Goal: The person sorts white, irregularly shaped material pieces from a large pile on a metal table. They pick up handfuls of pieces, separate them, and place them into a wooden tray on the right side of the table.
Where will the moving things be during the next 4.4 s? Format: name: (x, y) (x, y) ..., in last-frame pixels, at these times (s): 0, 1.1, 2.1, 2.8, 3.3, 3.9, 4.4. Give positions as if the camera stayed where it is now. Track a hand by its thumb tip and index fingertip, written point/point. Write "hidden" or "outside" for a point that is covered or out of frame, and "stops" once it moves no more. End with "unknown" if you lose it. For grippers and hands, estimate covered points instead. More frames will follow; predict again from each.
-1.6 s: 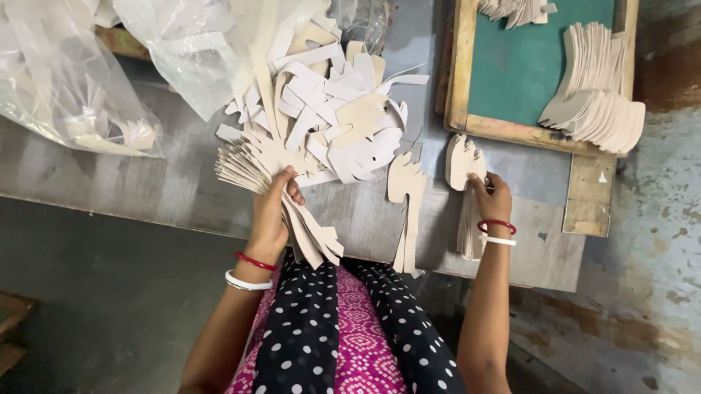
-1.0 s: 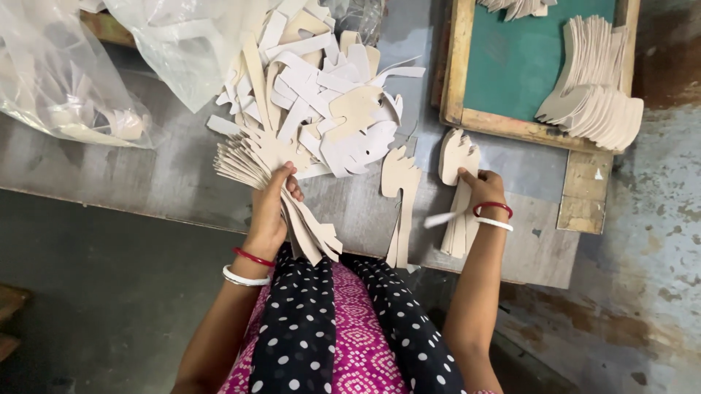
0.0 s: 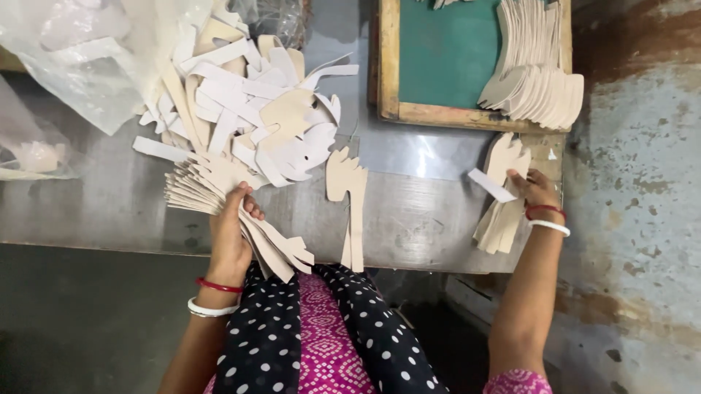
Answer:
thick fanned bundle of cream cutouts: (228, 202) (113, 222) (72, 266) (68, 253) (68, 250) (38, 245) (119, 230)
stack of cream cutouts with protruding white strip: (504, 188) (464, 193) stops
thin stack of long cream cutouts: (349, 200) (303, 202) (354, 221) stops
short cream and white cutout: (285, 116) (285, 116) (278, 130) (427, 160) (399, 175) stops
single long-tailed cream and white cutout: (283, 162) (283, 162) (283, 162) (283, 162) (266, 166) (284, 166) (216, 170)
left hand: (244, 186)/(249, 193) (131, 200)/(141, 204) (93, 252)/(107, 249) (84, 236)/(96, 233) (96, 236)/(103, 235) (73, 238)/(86, 232) (151, 249)/(169, 235)
right hand: (508, 172)/(514, 172) (303, 209)/(324, 189) (241, 179)/(255, 180) (393, 217)/(383, 207) (212, 217)/(203, 177) (233, 175)/(233, 163) (95, 256)/(75, 249)

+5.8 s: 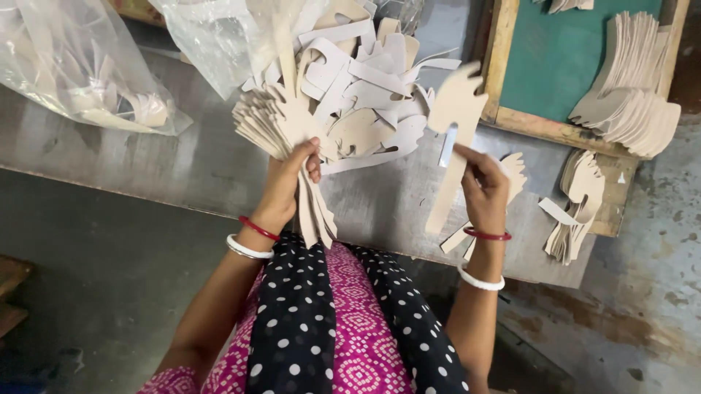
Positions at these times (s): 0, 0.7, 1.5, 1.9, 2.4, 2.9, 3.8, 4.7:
thick fanned bundle of cream cutouts: (289, 148) (312, 147) (410, 137) (542, 176) (513, 170) (510, 171) (521, 149) (518, 159)
short cream and white cutout: (491, 172) (491, 172) (536, 198) (529, 201) (516, 206) (511, 214) (493, 183) hidden
single long-tailed cream and white cutout: (456, 126) (485, 179) (500, 188) hidden hidden hidden hidden (508, 205)
left hand: (315, 143)/(313, 148) (337, 148)/(337, 157) (440, 167)/(433, 166) (535, 194)/(525, 180) (512, 190)/(504, 183) (499, 185)/(501, 180) (517, 170)/(509, 151) (501, 173)/(503, 168)
right hand: (463, 166)/(458, 150) (490, 188)/(517, 181) (504, 197)/(513, 204) (498, 197)/(521, 202) (484, 212)/(500, 213) (493, 210)/(494, 214) (492, 204)/(519, 192) (476, 259)/(484, 238)

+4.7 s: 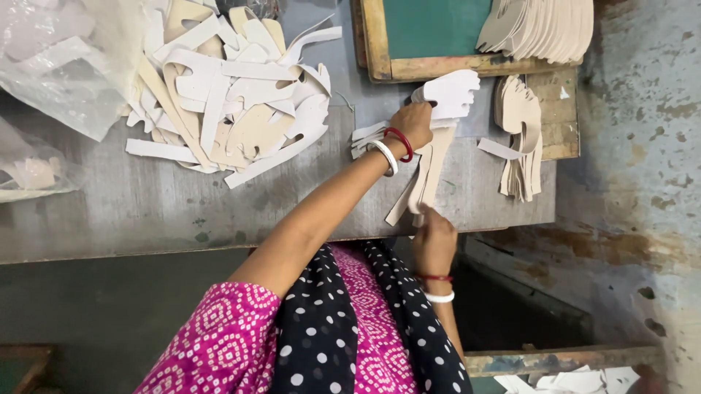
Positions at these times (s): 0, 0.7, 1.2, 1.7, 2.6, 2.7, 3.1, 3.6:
thick fanned bundle of cream cutouts: (433, 107) (438, 106) (81, 190) (92, 257) (152, 226) (146, 224) (109, 239) (84, 301)
single long-tailed cream and white cutout: (435, 159) (430, 154) (390, 159) (390, 159) (390, 159) (390, 159) (390, 159) hidden
single long-tailed cream and white cutout: (302, 129) (302, 129) (302, 129) (296, 149) (149, 196) (142, 197) (113, 205) hidden
left hand: (423, 128)/(423, 121) (437, 128)/(432, 100) (48, 175)/(77, 180) (111, 244)/(116, 236) (171, 219)/(176, 211) (170, 218)/(174, 211) (117, 221)/(129, 208) (84, 281)/(89, 272)
right hand: (426, 224)/(427, 200) (414, 180)/(424, 169) (327, 166)/(329, 154) (283, 171)/(312, 143) (175, 225)/(142, 221) (166, 236)/(127, 222) (156, 235)/(120, 223) (204, 189)/(173, 167)

